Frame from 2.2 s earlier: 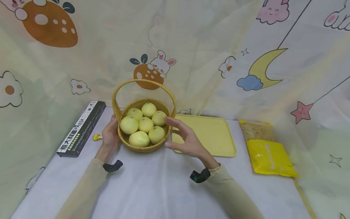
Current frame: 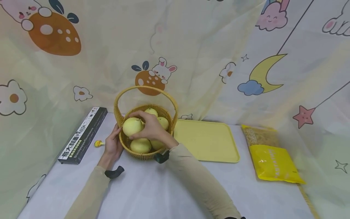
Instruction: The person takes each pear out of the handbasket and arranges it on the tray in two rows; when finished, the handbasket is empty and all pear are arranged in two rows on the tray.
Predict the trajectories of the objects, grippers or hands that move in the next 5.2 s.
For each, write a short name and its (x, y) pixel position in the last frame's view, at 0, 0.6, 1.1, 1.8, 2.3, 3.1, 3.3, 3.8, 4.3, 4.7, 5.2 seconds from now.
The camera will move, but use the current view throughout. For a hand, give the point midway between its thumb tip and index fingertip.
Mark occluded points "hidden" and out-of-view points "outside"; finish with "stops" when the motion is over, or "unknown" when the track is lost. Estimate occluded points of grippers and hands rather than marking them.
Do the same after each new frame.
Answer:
pale yellow pear: (132, 127) (145, 129) (166, 131) (192, 123) (189, 121) (184, 123) stops
right hand: (130, 128) (144, 127) (164, 131) (190, 122) (188, 119) (182, 120) (183, 120) (183, 119) (190, 112) (193, 108) (168, 126)

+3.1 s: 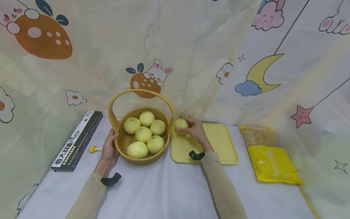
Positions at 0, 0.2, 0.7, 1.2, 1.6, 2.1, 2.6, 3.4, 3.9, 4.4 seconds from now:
right hand: (180, 122) (180, 122) (180, 121) (187, 114) (189, 110) (165, 130) (149, 141) (151, 145) stops

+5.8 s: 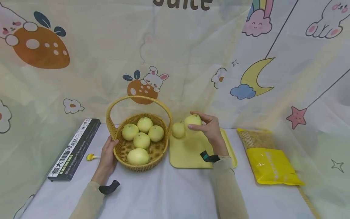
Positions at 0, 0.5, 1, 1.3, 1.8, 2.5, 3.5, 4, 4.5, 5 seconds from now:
pale yellow pear: (192, 123) (195, 127) (195, 130) stops
right hand: (191, 119) (195, 123) (194, 125) (193, 125) (192, 125) (194, 124) (195, 113) (155, 136) (132, 152) (131, 155)

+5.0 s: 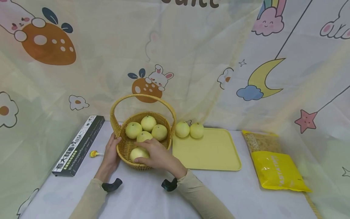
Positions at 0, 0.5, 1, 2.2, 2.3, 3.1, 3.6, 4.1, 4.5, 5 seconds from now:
oblong pale yellow pear: (140, 156) (141, 155) (141, 155) (143, 152) (143, 152) (151, 145) (157, 145) (171, 135) (188, 128) (209, 123)
right hand: (134, 153) (136, 155) (136, 153) (138, 153) (139, 153) (146, 146) (151, 146) (167, 135) (187, 127) (207, 120)

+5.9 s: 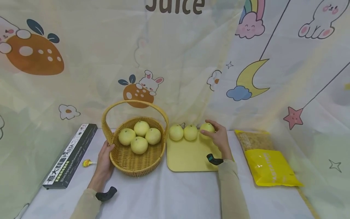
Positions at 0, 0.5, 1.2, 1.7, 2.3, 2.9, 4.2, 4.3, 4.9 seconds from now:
right hand: (205, 126) (204, 127) (211, 129) (208, 130) (211, 118) (176, 128) (136, 149) (136, 149) (137, 152)

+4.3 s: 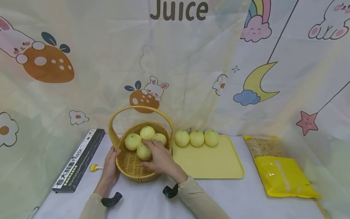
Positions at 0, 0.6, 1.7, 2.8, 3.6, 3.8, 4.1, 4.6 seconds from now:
pale yellow pear: (144, 151) (145, 154) (148, 155) (156, 147) (208, 125) (215, 125) (223, 125) (234, 130)
right hand: (142, 154) (142, 157) (143, 156) (152, 146) (205, 123) (214, 121) (223, 121) (233, 126)

